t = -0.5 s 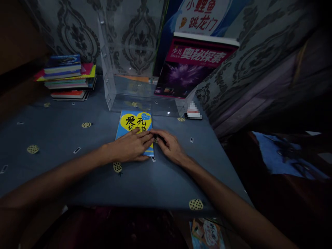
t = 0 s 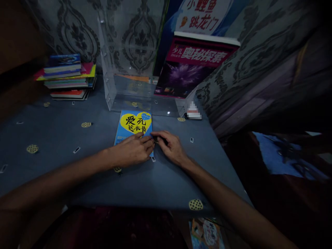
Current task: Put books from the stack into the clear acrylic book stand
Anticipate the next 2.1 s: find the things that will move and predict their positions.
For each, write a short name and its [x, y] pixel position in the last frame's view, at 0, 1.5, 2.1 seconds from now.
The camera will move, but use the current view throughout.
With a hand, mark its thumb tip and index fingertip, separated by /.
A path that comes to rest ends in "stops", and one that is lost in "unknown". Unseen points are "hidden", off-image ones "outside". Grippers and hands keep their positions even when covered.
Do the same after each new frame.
left hand: [150, 155]/[152, 147] [134, 165]/[145, 160] [102, 162]/[119, 157]
right hand: [158, 138]/[148, 135] [157, 167]/[144, 156] [153, 166]/[141, 156]

